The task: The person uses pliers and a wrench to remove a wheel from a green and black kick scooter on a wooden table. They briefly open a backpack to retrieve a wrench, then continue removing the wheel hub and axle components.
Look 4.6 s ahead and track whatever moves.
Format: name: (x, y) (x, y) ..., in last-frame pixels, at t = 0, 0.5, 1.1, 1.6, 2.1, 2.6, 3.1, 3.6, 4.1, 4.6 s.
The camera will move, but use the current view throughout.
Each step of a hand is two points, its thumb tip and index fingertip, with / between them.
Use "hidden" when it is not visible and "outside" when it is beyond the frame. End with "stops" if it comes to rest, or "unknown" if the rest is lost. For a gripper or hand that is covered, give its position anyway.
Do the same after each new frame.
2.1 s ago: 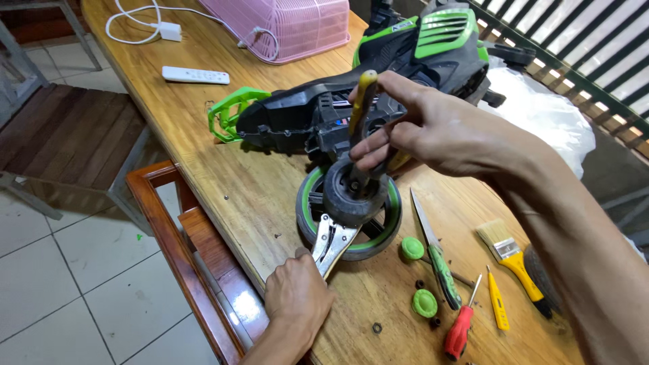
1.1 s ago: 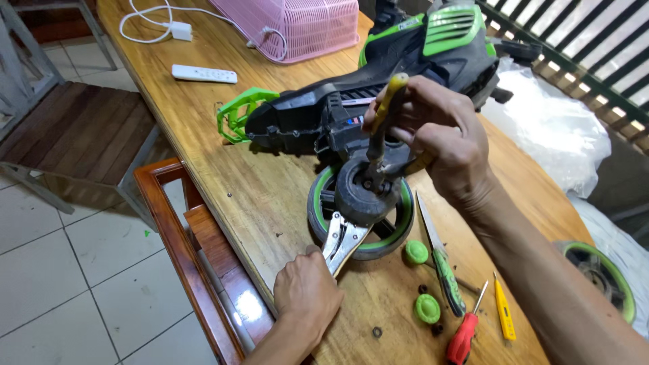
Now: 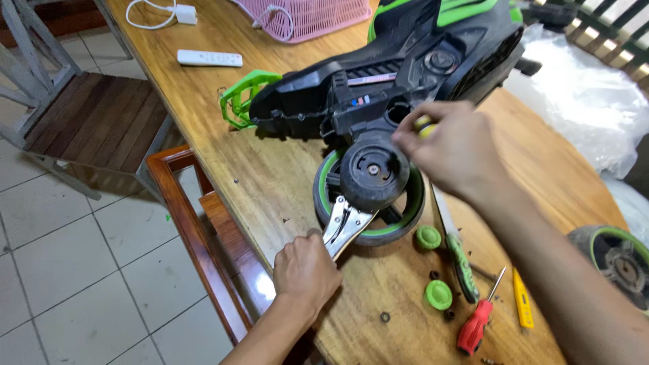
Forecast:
yellow and black handled pliers: (427, 132) (469, 201) (432, 206) (429, 229) (427, 249) (412, 282) (409, 270) (434, 223) (427, 189) (415, 178)
silver locking pliers: (342, 230) (338, 228) (340, 232) (341, 237) (340, 239) (338, 240) (339, 244) stops
left hand: (319, 261)/(316, 254) (317, 261)/(313, 255) (324, 265)/(319, 262) (345, 274)/(337, 273) (355, 269)/(343, 270) (347, 255)/(323, 234) (354, 260)/(339, 275) (356, 262)/(347, 270) (334, 165)/(346, 197) (361, 166)/(372, 176)
right hand: (397, 137)/(404, 134) (380, 169)/(382, 164) (410, 142)/(415, 146) (448, 192)/(447, 198) (436, 221)/(438, 224) (408, 262)/(425, 286) (417, 266)/(404, 268) (424, 228)/(428, 211) (400, 209)/(446, 180) (397, 204)/(432, 168)

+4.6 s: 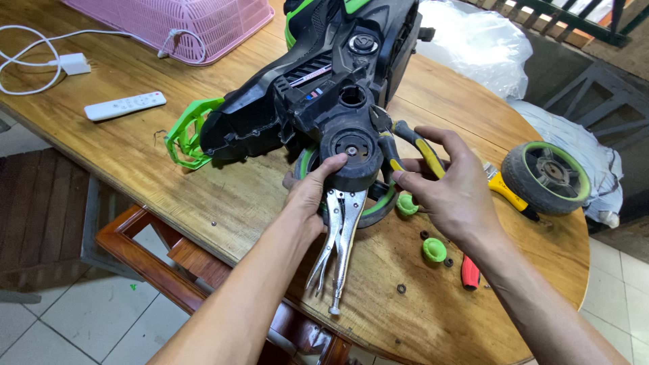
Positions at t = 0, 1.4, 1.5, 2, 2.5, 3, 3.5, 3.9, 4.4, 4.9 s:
yellow and black handled pliers: (403, 147) (403, 124) (403, 120) (410, 119) (417, 132) (421, 173) (411, 143) (416, 128) (406, 126) (405, 127)
left hand: (345, 154)/(355, 160) (356, 165)/(313, 159) (356, 167)/(314, 161) (356, 161)/(314, 158) (353, 162)/(310, 156) (351, 162)/(309, 161) (356, 158)/(314, 157) stops
right hand: (398, 175)/(413, 133) (416, 107)/(439, 57) (418, 96)/(445, 48) (436, 86)/(461, 73) (436, 98)/(441, 105) (409, 151)/(421, 182) (449, 171)/(448, 154) (453, 129)/(451, 139) (449, 133)/(458, 143) (438, 130)/(445, 142)

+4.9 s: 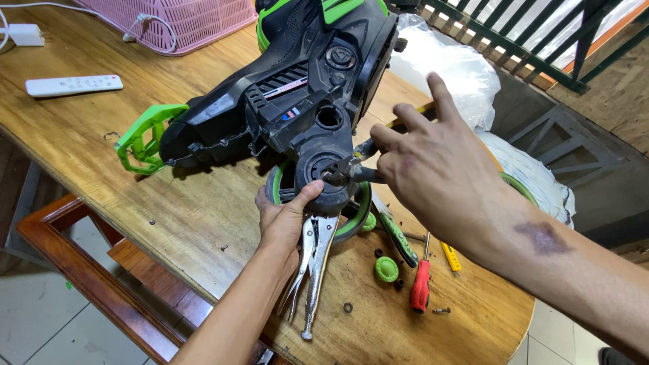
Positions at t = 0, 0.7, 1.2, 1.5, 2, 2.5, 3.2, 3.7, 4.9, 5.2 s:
yellow and black handled pliers: (369, 161) (378, 168) (369, 169) (366, 164) (379, 158) (384, 145) (369, 140) (372, 142) (379, 141) (396, 112)
left hand: (320, 186)/(277, 178) (322, 184)/(280, 174) (323, 184)/(276, 177) (317, 191)/(274, 185) (327, 190)/(263, 140) (330, 193)/(335, 160) (332, 191)/(319, 158) (348, 196)/(328, 134) (377, 151)/(369, 122) (402, 155)/(408, 133)
right hand: (401, 169)/(407, 181) (410, 184)/(410, 179) (414, 178)/(423, 185) (410, 170)/(425, 183) (422, 152)/(404, 145) (395, 119)/(375, 83) (374, 91)/(387, 87) (370, 95)/(383, 88) (381, 95)/(381, 90) (375, 108)/(419, 65)

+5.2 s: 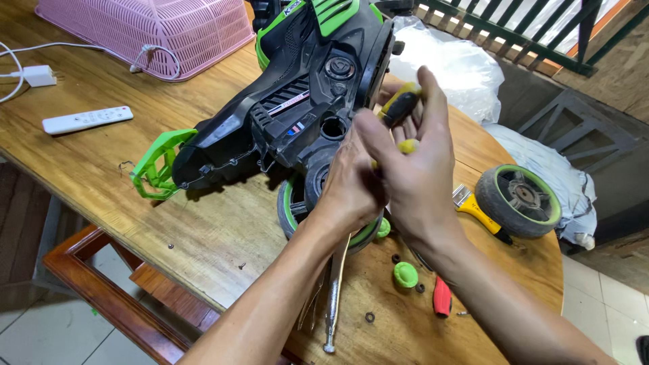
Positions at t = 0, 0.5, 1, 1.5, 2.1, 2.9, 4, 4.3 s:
yellow and black handled pliers: (396, 120) (387, 167) (390, 178) (385, 167) (344, 147) (360, 142) (356, 140) (353, 143)
silver locking pliers: (333, 279) (333, 279) (321, 245) (320, 256) (318, 256) (301, 244) (280, 220) (278, 209)
green and black toy scooter: (304, 114) (305, 131) (303, 120) (301, 121) (292, 120) (288, 119) (291, 111) (291, 113)
left hand: (405, 160)/(409, 140) (352, 226)/(329, 173) (330, 258)/(300, 238) (340, 273)/(334, 280) (338, 274)/(334, 279) (310, 275)/(306, 276) (267, 253)/(267, 248) (250, 231)/(253, 229)
right hand: (375, 118)/(415, 73) (404, 136)/(418, 127) (435, 163)/(438, 153) (419, 134)/(425, 122) (363, 151)/(358, 85) (392, 95)/(366, 70) (373, 115)/(345, 60) (373, 123)/(338, 72)

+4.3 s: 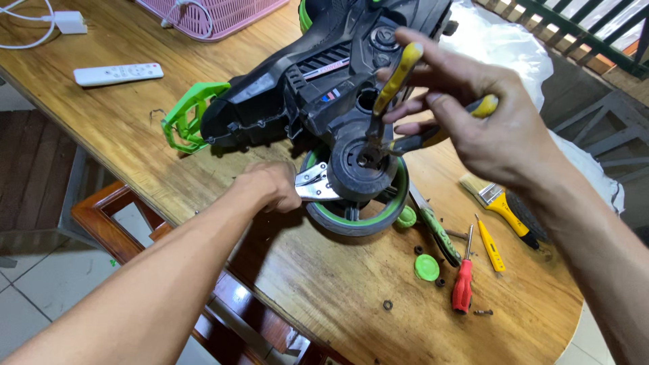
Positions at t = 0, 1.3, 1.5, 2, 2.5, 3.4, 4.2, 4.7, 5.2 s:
yellow and black handled pliers: (404, 120) (397, 130) (406, 135) (409, 129) (394, 121) (399, 129) (398, 127) (428, 117) (438, 103)
left hand: (274, 204)/(277, 202) (279, 207)/(281, 199) (280, 207)/(281, 201) (279, 212)/(281, 204) (282, 209)/(282, 202) (283, 203)/(284, 198) (280, 204)/(286, 196) (279, 202)/(282, 197) (293, 213)/(294, 206)
right hand: (430, 99)/(399, 37) (422, 111)/(396, 58) (431, 117)/(414, 66) (440, 110)/(432, 60) (420, 108)/(398, 62) (423, 111)/(385, 79) (418, 138)/(384, 90) (456, 93)/(440, 87) (483, 55)/(462, 43)

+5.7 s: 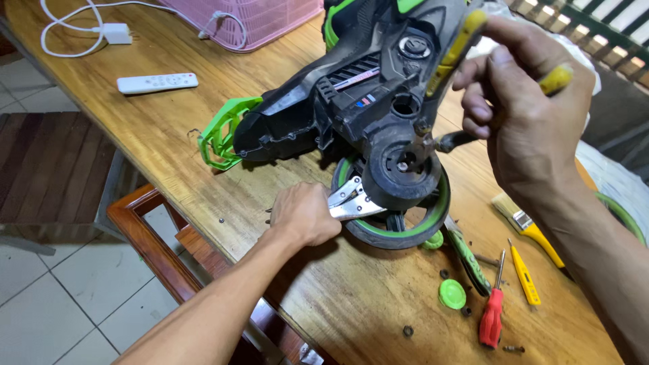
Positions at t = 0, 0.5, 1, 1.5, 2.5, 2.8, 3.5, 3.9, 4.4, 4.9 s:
yellow and black handled pliers: (453, 109) (434, 108) (451, 126) (462, 125) (467, 125) (470, 127) (453, 139) (453, 140) (442, 144) (435, 136)
green and black toy scooter: (369, 87) (369, 85) (372, 85) (376, 86) (375, 89) (376, 95) (374, 100) (369, 96) (373, 104) (369, 102)
right hand: (498, 47)/(474, 23) (463, 50)/(434, 24) (500, 87)/(483, 43) (506, 105)/(484, 46) (502, 117)/(467, 57) (500, 127)/(468, 52) (486, 139)/(448, 51) (484, 140)/(455, 50) (469, 144)/(440, 68) (427, 125)/(415, 87)

